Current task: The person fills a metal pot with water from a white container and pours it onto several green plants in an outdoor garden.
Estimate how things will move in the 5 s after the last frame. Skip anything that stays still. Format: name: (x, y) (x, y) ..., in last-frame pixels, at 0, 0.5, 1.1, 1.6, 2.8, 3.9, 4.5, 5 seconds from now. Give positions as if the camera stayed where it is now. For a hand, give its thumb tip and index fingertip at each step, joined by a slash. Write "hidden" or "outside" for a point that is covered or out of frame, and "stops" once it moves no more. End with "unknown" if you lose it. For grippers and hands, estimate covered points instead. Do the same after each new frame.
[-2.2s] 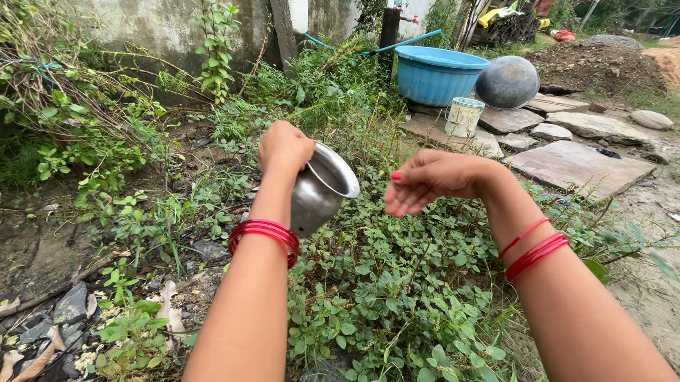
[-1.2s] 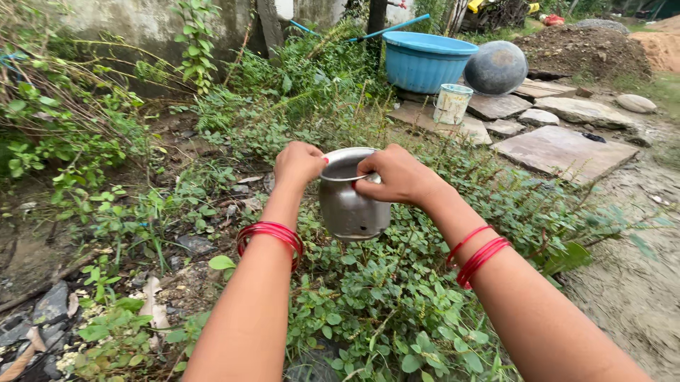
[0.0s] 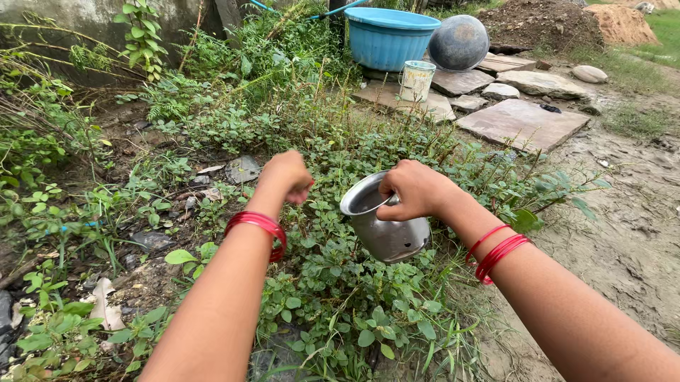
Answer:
small steel pot: (387, 219) (365, 219) (302, 218) (317, 205) (344, 199) (347, 202) (321, 217) (394, 194)
left hand: (308, 178)/(306, 188) (264, 197)/(249, 189) (301, 206)/(305, 194) (279, 189)/(264, 199) (342, 212)/(349, 211) (223, 229)/(215, 208) (323, 223)/(328, 222) (312, 220)/(317, 226)
right hand: (383, 213)/(393, 201) (362, 216)/(371, 203) (296, 223)/(310, 209) (307, 199)/(322, 190) (348, 179)/(355, 176) (352, 180)/(363, 178) (322, 189)/(337, 187) (402, 169)/(415, 173)

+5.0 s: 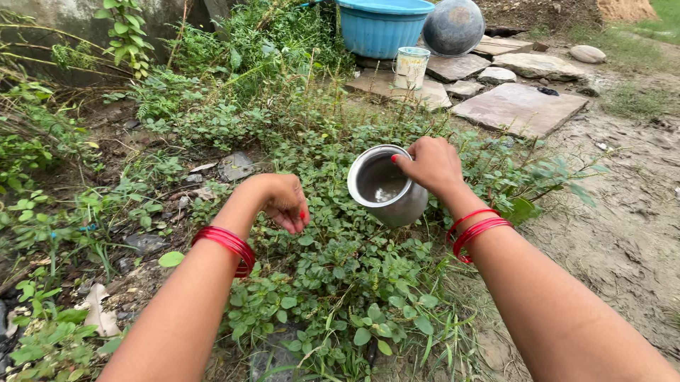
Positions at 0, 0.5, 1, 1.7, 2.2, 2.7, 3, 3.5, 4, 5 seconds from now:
small steel pot: (388, 186) (408, 189) (393, 200) (444, 195) (412, 221) (446, 212) (442, 215) (411, 225) (426, 201) (406, 192)
left hand: (304, 215)/(309, 221) (339, 162)/(337, 129) (385, 189)/(391, 183) (376, 190)/(379, 188) (412, 227)/(421, 224) (395, 191)/(399, 197) (366, 192)/(369, 185) (412, 233)/(417, 231) (384, 134)/(390, 136) (390, 206)/(396, 198)
right hand: (395, 160)/(409, 163) (417, 162)/(429, 164) (401, 169)/(410, 169) (451, 167)/(467, 172) (417, 185)/(444, 184) (456, 181)/(466, 186) (451, 184)/(461, 188) (417, 194)/(439, 193) (435, 173)/(451, 182) (406, 158)/(424, 162)

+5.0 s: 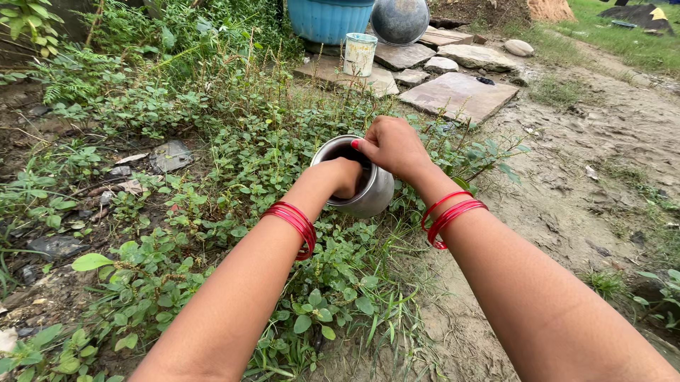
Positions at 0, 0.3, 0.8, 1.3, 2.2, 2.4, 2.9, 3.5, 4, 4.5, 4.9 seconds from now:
small steel pot: (356, 178) (367, 187) (366, 175) (338, 176) (357, 175) (344, 175) (343, 178) (342, 185) (344, 186) (355, 187) (338, 189)
left hand: (342, 193)/(349, 186) (354, 192)/(355, 184) (292, 120)/(296, 118) (318, 179)/(331, 173) (329, 147)/(331, 143) (336, 187)/(347, 178) (298, 113)/(301, 112) (310, 174)/(308, 168) (326, 189)/(331, 187) (248, 186)/(247, 186) (331, 194)/(337, 191)
right hand: (355, 144)/(373, 148) (371, 147)/(388, 153) (373, 138)/(384, 145) (340, 140)/(350, 145) (361, 141)/(378, 147) (349, 137)/(369, 143) (348, 142)/(364, 149) (343, 149)/(356, 153) (346, 148)/(354, 149) (358, 153)/(371, 157) (338, 153)/(348, 150)

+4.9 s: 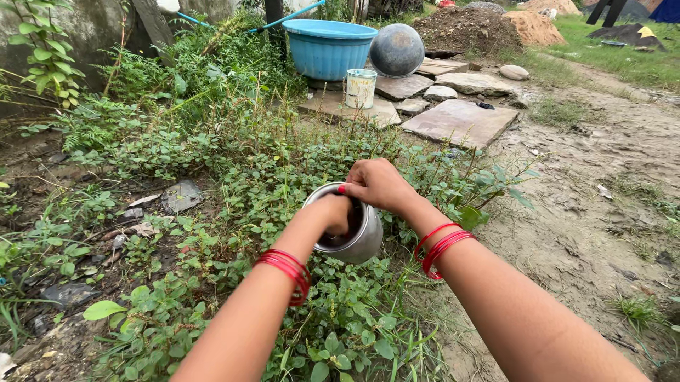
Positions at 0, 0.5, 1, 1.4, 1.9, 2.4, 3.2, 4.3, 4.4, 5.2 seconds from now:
small steel pot: (345, 225) (362, 221) (367, 220) (349, 218) (356, 219) (360, 218) (363, 215) (333, 211) (329, 210) (320, 206)
left hand: (338, 229)/(345, 225) (329, 199)/(336, 203) (273, 203)/(278, 205) (343, 229)/(355, 227) (320, 198)/(330, 202) (333, 202)/(342, 204) (293, 204)/(293, 212) (334, 163)/(324, 179) (327, 159)/(319, 177) (322, 159)/(310, 176)
right hand: (343, 188)/(353, 185) (365, 188)/(376, 190) (369, 187)/(387, 192) (348, 182)/(363, 184) (358, 184)/(374, 188) (363, 181)/(372, 184) (362, 183)/(374, 182) (340, 223)/(329, 211) (338, 196)/(344, 205) (328, 206)/(322, 208)

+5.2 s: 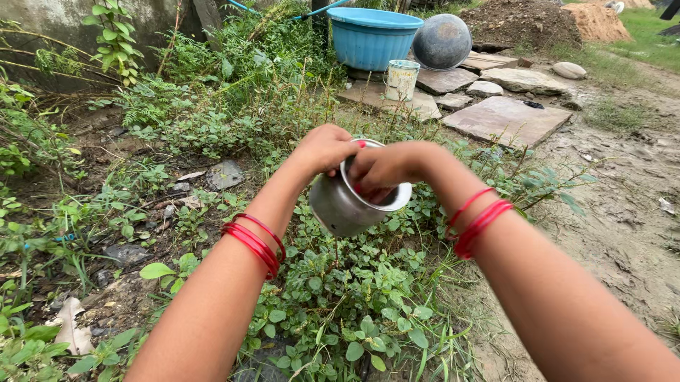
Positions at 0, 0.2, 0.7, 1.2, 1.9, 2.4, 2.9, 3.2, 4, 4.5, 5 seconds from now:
small steel pot: (356, 191) (372, 199) (312, 179) (319, 184) (340, 198) (332, 188) (350, 190) (351, 125) outside outside outside
left hand: (362, 145)/(348, 161) (380, 151)/(364, 164) (311, 140)/(303, 154) (324, 145)/(316, 155) (352, 155)/(339, 165) (340, 144)/(326, 157) (354, 150)/(343, 158) (339, 87)/(329, 104) outside outside outside
right hand: (364, 191)/(357, 194) (359, 201)/(360, 202) (412, 90)/(400, 105) (387, 136)/(385, 131) (368, 159)/(360, 182) (407, 139)/(393, 149) (334, 204)/(329, 205) (406, 45)/(409, 77) (451, 23)/(431, 37) outside outside

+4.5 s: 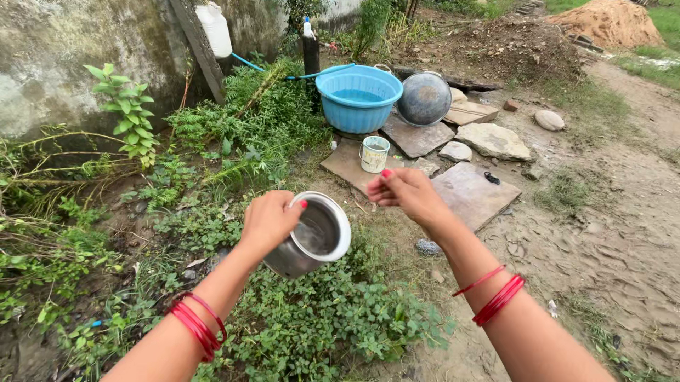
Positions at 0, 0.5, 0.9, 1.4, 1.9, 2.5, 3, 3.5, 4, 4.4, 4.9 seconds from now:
small steel pot: (306, 236) (318, 204) (344, 177) (281, 158) (257, 175) (299, 166) (267, 195) (320, 146) (296, 128) (252, 124) (276, 85)
left hand: (302, 204)/(289, 215) (312, 167)/(303, 180) (337, 142)/(328, 156) (265, 127)/(262, 139) (231, 138)/(231, 159) (277, 121)/(275, 145) (242, 168)/(246, 185) (307, 115)/(300, 133) (279, 102)/(280, 116) (229, 101)/(233, 118) (257, 61)/(257, 76)
right hand: (381, 175)/(370, 195) (349, 173)/(342, 184) (327, 192)/(319, 185) (311, 59)/(308, 78) (291, 75)/(287, 90) (280, 167)/(264, 166) (315, 149)/(307, 150) (312, 153)/(301, 156) (299, 108)/(294, 116) (265, 83)/(259, 78) (271, 97)/(262, 100)

